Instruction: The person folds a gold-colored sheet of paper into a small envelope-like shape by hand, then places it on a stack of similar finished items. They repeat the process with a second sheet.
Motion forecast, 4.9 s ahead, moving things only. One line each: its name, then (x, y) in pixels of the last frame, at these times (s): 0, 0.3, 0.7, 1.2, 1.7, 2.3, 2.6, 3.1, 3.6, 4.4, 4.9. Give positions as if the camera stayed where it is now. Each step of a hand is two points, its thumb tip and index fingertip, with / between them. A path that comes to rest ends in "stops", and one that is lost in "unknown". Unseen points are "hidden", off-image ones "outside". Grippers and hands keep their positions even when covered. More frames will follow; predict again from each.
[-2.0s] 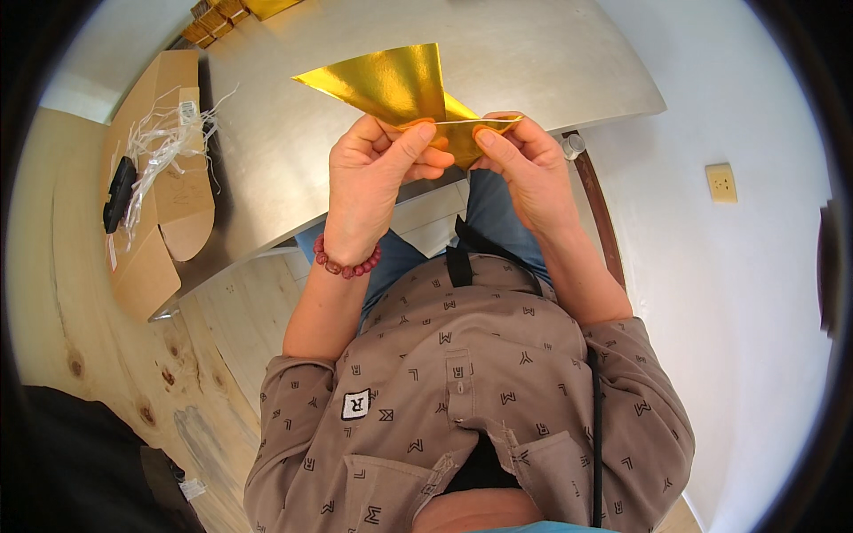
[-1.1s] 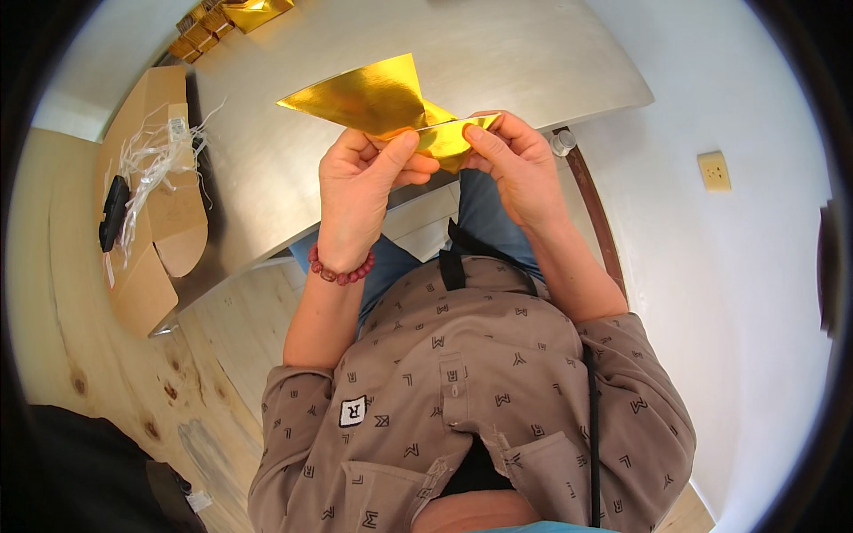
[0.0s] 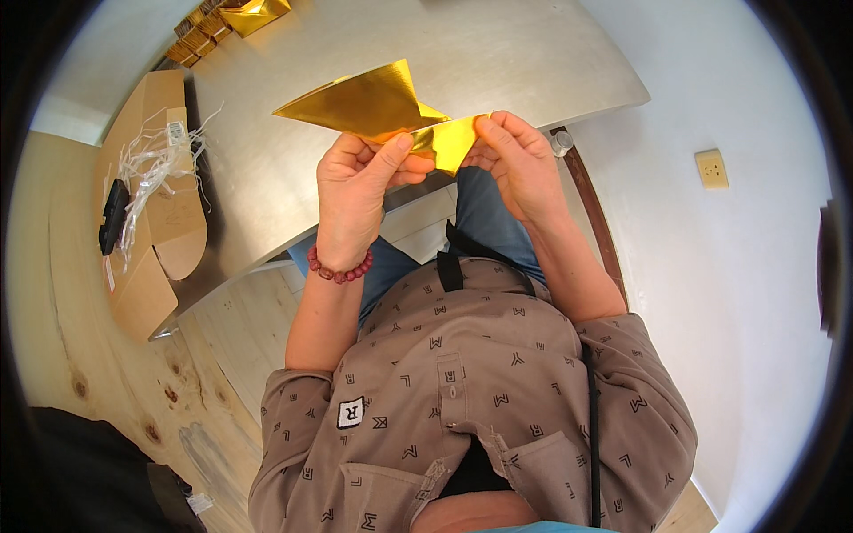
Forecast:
folded gold foil paper: (400, 116) (401, 118) (403, 115) (405, 104) (405, 98) (402, 94) (403, 94) (362, 83) (293, 32) (299, 34) (310, 31)
left hand: (399, 137)/(403, 131) (404, 137)/(408, 132) (400, 131)/(404, 128) (405, 112)/(407, 119) (401, 109)/(401, 118) (399, 102)/(401, 113) (398, 109)/(398, 124) (345, 96)/(357, 103) (287, 46)/(292, 53) (276, 52)/(290, 49) (287, 45)/(303, 43)
right hand: (486, 119)/(473, 132) (492, 110)/(476, 125) (475, 128)/(468, 138) (474, 139)/(472, 151) (465, 142)/(457, 143) (449, 149)/(445, 133) (446, 149)/(440, 139) (408, 134)/(401, 114) (395, 5)/(389, 1) (336, 46)/(346, 40) (332, 50)/(343, 46)

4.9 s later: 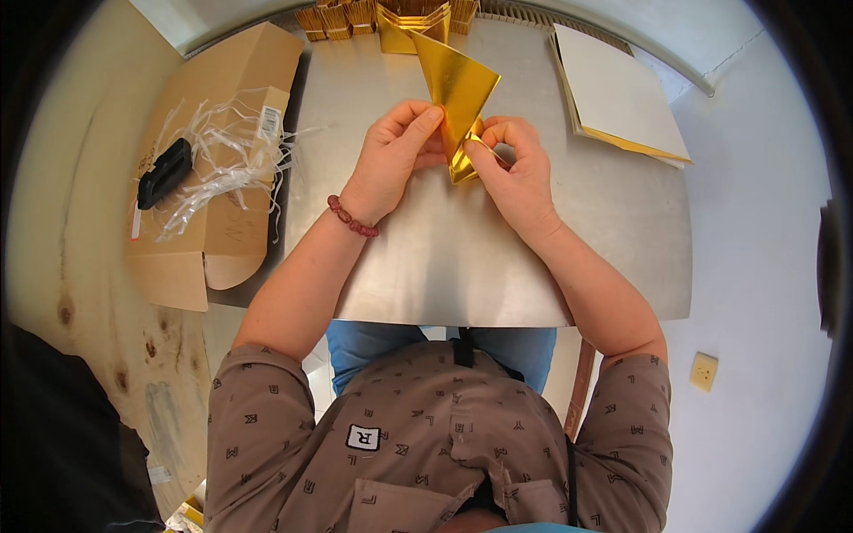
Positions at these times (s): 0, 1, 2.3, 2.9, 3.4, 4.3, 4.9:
folded gold foil paper: (460, 109) (466, 173) (463, 193) (465, 197) (466, 192) stops
left hand: (431, 111)/(445, 115) (448, 165)/(452, 159) (457, 166)/(443, 172) (454, 157)/(448, 173) (459, 164)/(454, 166) (450, 153)/(443, 175) (459, 160)/(463, 167)
right hand: (469, 145)/(481, 146) (491, 162)/(483, 148) (475, 178)/(472, 174) (476, 182)/(483, 183) (478, 178)/(483, 179) (481, 170)/(485, 174) (472, 173)/(479, 178)

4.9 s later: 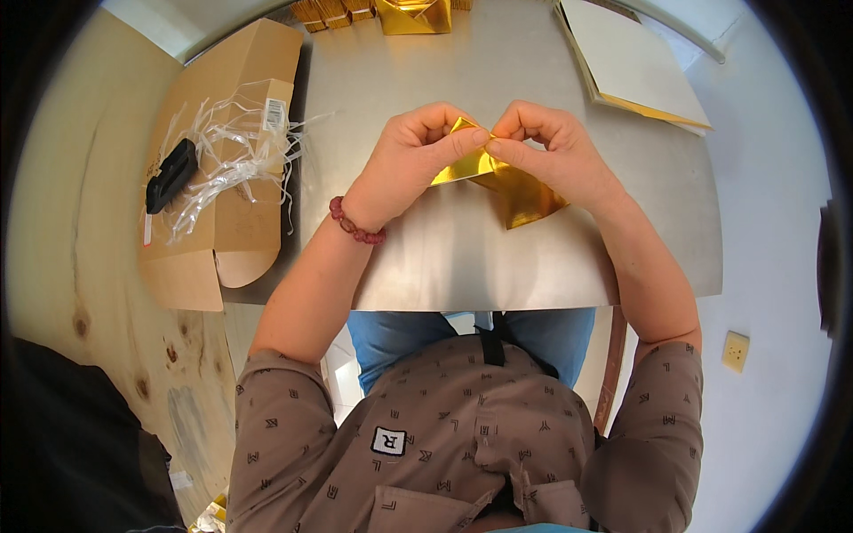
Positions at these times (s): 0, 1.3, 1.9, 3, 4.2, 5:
folded gold foil paper: (493, 167) (478, 107) (499, 145) (484, 120) (482, 80) (466, 77)
left hand: (476, 133)/(481, 141) (440, 100)/(454, 123) (486, 134)/(491, 145) (476, 128)/(490, 129) (448, 117)/(445, 98) (462, 117)/(456, 114)
right hand: (491, 146)/(499, 152) (530, 87)/(526, 86) (499, 116)/(503, 131) (494, 125)/(499, 137) (514, 113)/(502, 101) (508, 122)/(501, 113)

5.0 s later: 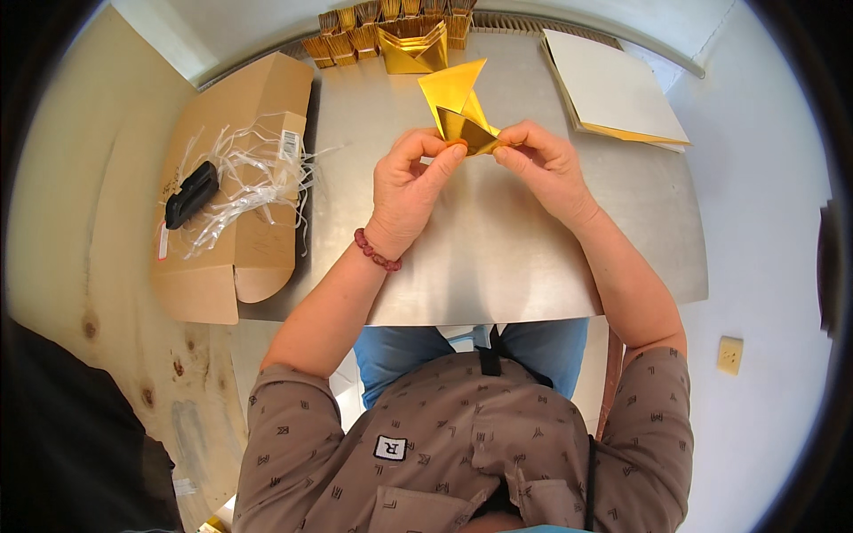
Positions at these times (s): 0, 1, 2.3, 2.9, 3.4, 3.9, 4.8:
folded gold foil paper: (461, 115) (463, 142) stops
left hand: (458, 151)/(452, 148) (461, 149)/(476, 147) stops
right hand: (498, 154)/(492, 146) (495, 149)/(485, 143) (498, 146)/(488, 145) (501, 142)/(491, 144) (506, 139)/(498, 146) (510, 136)/(500, 145) (503, 145)/(498, 152)

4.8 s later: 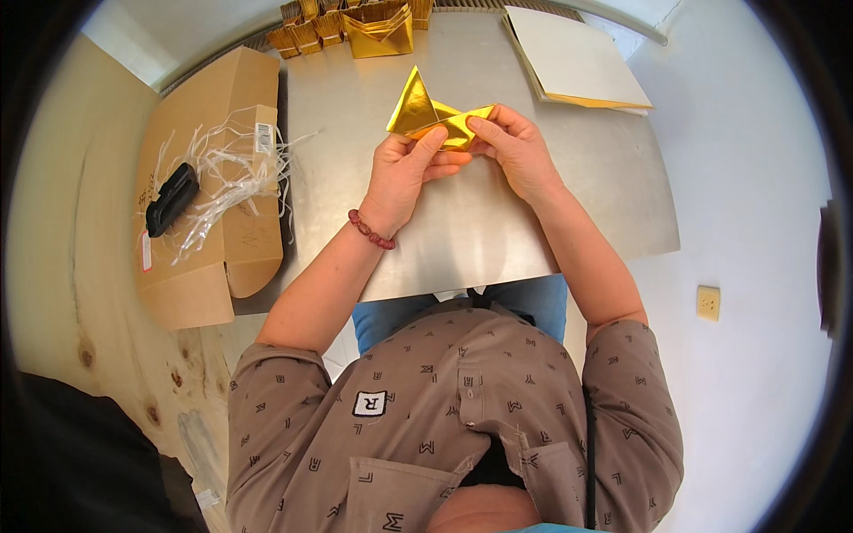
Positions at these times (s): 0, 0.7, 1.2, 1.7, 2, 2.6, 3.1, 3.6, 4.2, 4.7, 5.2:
left hand: (436, 128)/(450, 124) (429, 122)/(444, 125) (428, 127)/(437, 132) (427, 123)/(429, 131) (426, 123)/(428, 131) (426, 122)/(431, 131) (425, 123)/(430, 129) (424, 123)/(426, 132) (422, 122)/(424, 131) (425, 125)/(432, 128) (433, 131)/(441, 131)
right hand: (473, 119)/(469, 126) (473, 118)/(467, 126) (475, 117)/(467, 126) (476, 117)/(466, 124) (474, 121)/(465, 127) (467, 137)/(463, 138) (466, 143)/(460, 141) (470, 144)/(463, 148) (463, 156)/(459, 149) (470, 145)/(468, 134) (475, 131)/(467, 123)

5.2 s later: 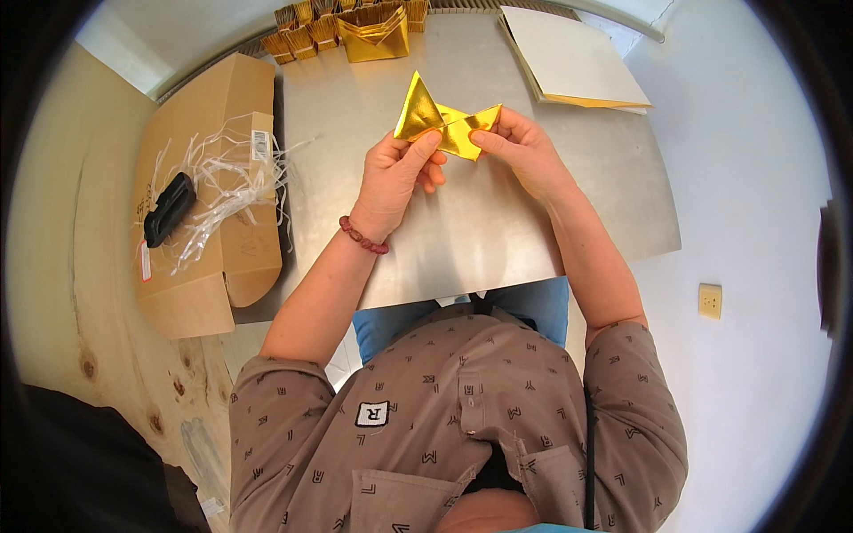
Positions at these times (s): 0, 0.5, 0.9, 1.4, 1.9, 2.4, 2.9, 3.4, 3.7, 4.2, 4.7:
left hand: (431, 135)/(439, 135) (466, 151)/(470, 149) (467, 159)/(467, 164) (467, 156)/(467, 159) (464, 159)/(464, 163) (468, 166)/(465, 156) (419, 119)/(437, 126) (404, 119)/(433, 118) (403, 119)/(433, 116) (405, 118)/(432, 118) (412, 118)/(436, 125)
right hand: (473, 134)/(465, 127) (467, 132)/(464, 132) (462, 135)/(466, 141) (466, 129)/(464, 136) (520, 93)/(518, 102) (457, 144)/(465, 130) (458, 146)/(469, 143) (473, 135)/(481, 134) (474, 133)/(481, 134) (473, 134)/(482, 136) (467, 141)/(473, 136)

